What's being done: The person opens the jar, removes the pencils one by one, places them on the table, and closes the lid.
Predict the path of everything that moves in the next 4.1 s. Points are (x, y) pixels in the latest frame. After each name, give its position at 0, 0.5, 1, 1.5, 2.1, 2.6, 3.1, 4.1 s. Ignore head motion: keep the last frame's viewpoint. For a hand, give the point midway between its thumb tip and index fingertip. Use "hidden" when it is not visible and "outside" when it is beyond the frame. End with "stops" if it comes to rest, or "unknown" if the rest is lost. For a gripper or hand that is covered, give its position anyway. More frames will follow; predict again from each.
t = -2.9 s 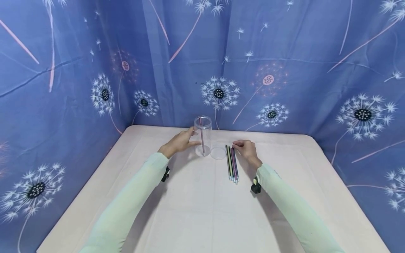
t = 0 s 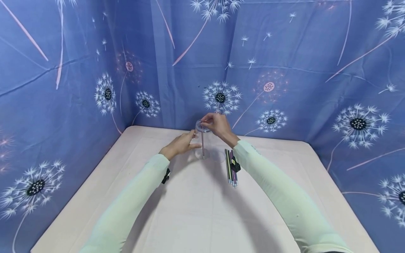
red pencil: (202, 140) (201, 136) (205, 126) (214, 115) (222, 105) (237, 116) (247, 148) (238, 166)
right hand: (203, 123) (205, 117) (210, 106) (220, 95) (234, 81) (244, 94) (251, 124) (241, 145)

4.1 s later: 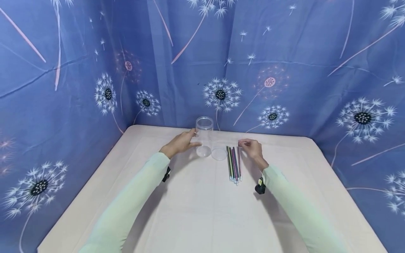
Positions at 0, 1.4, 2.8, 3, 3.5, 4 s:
clear round jar lid: (219, 154) (219, 154) (223, 141) (225, 129) (220, 116) (205, 119)
right hand: (242, 142) (237, 145) (224, 141) (225, 130) (220, 116) (206, 119)

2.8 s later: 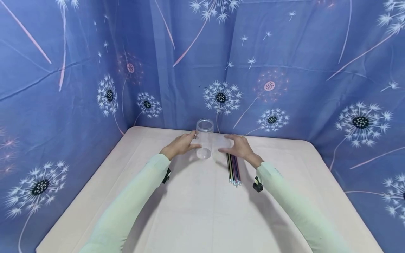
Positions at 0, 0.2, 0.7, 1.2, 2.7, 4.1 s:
clear round jar lid: (223, 143) (225, 131) (220, 118) (205, 121) (206, 124) (206, 124)
right hand: (224, 143) (225, 132) (220, 118) (206, 121) stops

